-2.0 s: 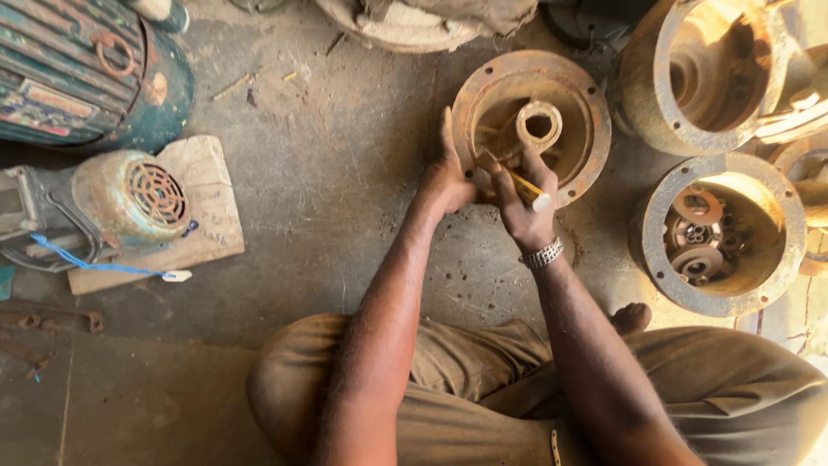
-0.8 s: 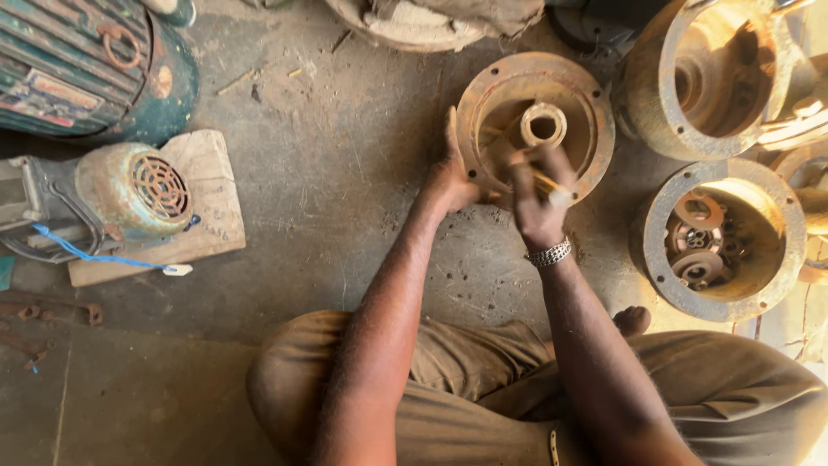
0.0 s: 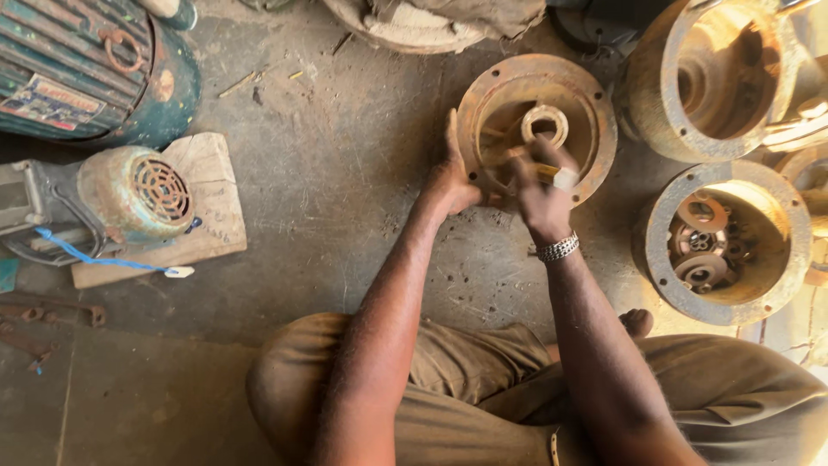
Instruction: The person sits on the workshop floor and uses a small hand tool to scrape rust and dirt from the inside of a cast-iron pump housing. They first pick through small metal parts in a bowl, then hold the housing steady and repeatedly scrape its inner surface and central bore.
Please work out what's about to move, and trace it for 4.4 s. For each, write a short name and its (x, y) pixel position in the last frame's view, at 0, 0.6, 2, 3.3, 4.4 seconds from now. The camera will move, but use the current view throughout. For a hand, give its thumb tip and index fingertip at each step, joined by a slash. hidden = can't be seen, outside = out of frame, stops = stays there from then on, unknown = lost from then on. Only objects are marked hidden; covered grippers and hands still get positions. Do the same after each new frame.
yellow metal chisel: (538, 168) (547, 164) (529, 168) (552, 178) (494, 177)
rusty round pump housing with central bore: (537, 133) (536, 133) (537, 133) (532, 133) (514, 133)
left hand: (502, 198)/(445, 114) (495, 196)/(443, 114) (503, 199)/(443, 115) (488, 190)/(439, 114) (466, 165)/(422, 119)
right hand: (523, 149)/(526, 162) (522, 146)/(525, 159) (524, 148)/(530, 146) (537, 180)/(544, 159) (483, 170)/(488, 162)

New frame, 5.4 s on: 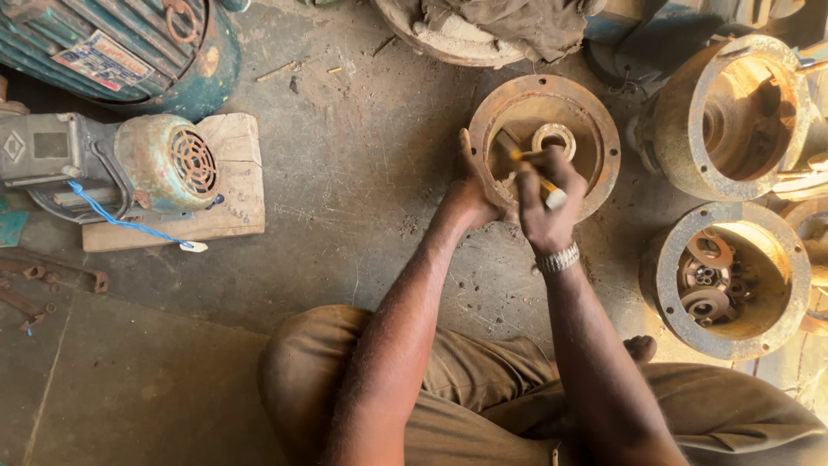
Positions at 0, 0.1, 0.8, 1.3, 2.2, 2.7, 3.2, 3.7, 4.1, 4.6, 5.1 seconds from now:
left hand: (520, 217)/(464, 133) (515, 211)/(472, 131) (518, 207)/(462, 132) (517, 207)/(479, 129) (515, 212)/(469, 130) (517, 206)/(501, 136) (521, 201)/(472, 128) (518, 208)/(491, 132) (526, 193)/(497, 129) (523, 197)/(467, 128) (522, 203)/(463, 127)
right hand: (529, 165)/(522, 166) (527, 162)/(527, 162) (535, 157)/(535, 156) (527, 162)/(527, 161) (525, 161)/(527, 164) (525, 163)/(529, 166) (521, 170)/(521, 172) (521, 169)/(527, 171) (542, 157)/(543, 176) (537, 157)/(530, 164) (531, 160)/(533, 172)

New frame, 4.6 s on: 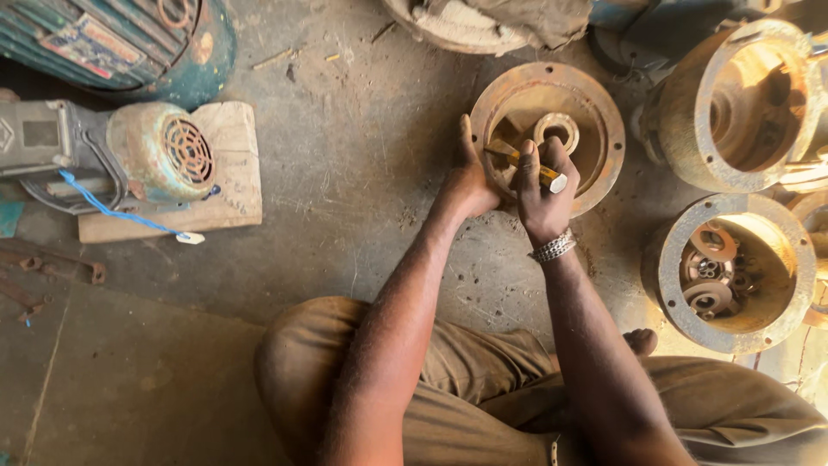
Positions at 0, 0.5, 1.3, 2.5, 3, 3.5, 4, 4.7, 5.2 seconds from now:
left hand: (523, 188)/(467, 117) (523, 194)/(463, 116) (520, 196)/(463, 117) (521, 186)/(501, 115) (518, 183)/(495, 121) (519, 190)/(480, 115) (519, 190)/(459, 114) (518, 186)/(465, 105) (517, 177)/(507, 110)
right hand: (538, 146)/(531, 153) (532, 149)/(534, 162) (532, 161)/(532, 168) (534, 159)/(533, 165) (535, 161)/(538, 172) (533, 161)/(531, 167) (525, 175)/(526, 170) (524, 173)/(536, 165) (522, 169)/(525, 174)

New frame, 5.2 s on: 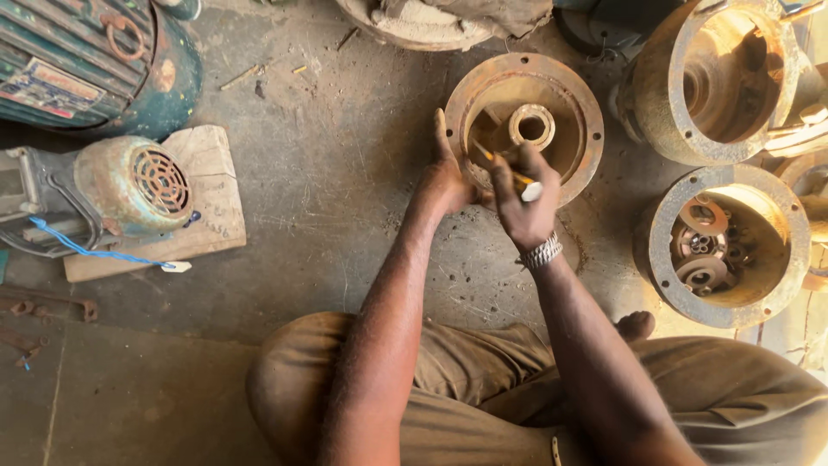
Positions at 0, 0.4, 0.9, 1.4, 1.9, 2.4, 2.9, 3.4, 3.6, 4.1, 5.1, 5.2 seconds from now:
yellow metal chisel: (506, 171) (502, 172) (498, 168) (500, 167) (507, 172) (522, 174) (526, 165) (528, 160) (526, 172) (524, 166) (518, 175) (518, 178)
left hand: (500, 167)/(481, 101) (496, 172)/(449, 116) (493, 179)/(451, 107) (501, 179)/(449, 106) (495, 184)/(440, 107) (502, 176)/(450, 105) (498, 171)/(445, 97) (496, 171)/(439, 105) (497, 172)/(452, 106) (497, 186)/(434, 111) (520, 201)/(440, 140) (516, 201)/(437, 136)
right hand: (498, 162)/(502, 166) (506, 157)/(510, 164) (498, 158)/(501, 157) (497, 163)/(502, 165) (499, 164)/(504, 169) (514, 165)/(513, 168) (521, 156)/(520, 158) (524, 154)/(527, 160) (515, 158)/(518, 161) (519, 165)/(519, 168) (517, 162)/(523, 171) (508, 168)/(514, 175)

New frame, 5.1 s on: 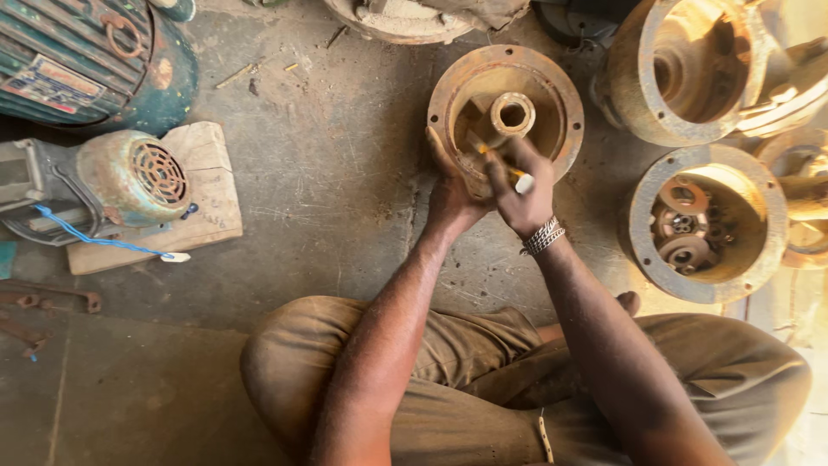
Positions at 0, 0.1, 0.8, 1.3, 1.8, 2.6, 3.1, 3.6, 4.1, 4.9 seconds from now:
left hand: (506, 190)/(427, 133) (502, 190)/(425, 129) (495, 203)/(422, 126) (497, 203)/(428, 122) (492, 205)/(421, 118) (488, 203)/(427, 115) (490, 204)/(421, 115) (492, 202)/(426, 114) (493, 203)/(427, 117) (485, 201)/(422, 114)

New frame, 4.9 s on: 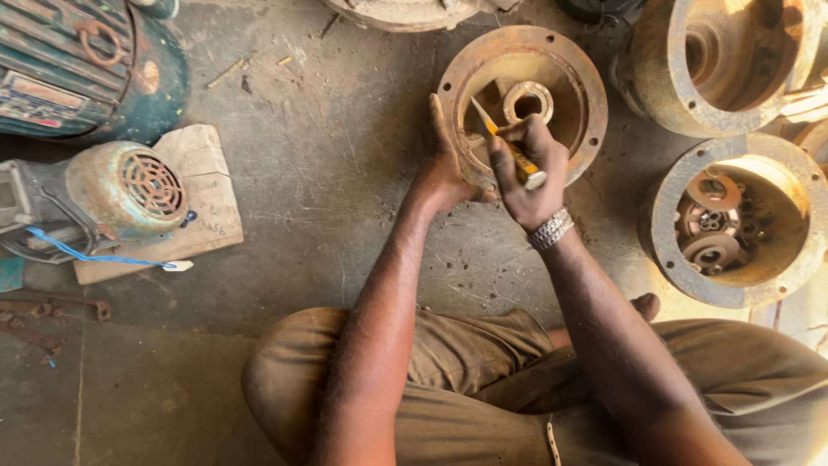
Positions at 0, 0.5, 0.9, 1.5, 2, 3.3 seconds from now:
yellow metal chisel: (506, 142) (509, 140) (498, 151) (503, 148) (504, 141) (488, 152)
left hand: (493, 191)/(424, 100) (492, 191)/(436, 107) (494, 188)/(449, 93) (498, 186)/(442, 95) (496, 173)/(457, 100) (497, 179)/(430, 90)

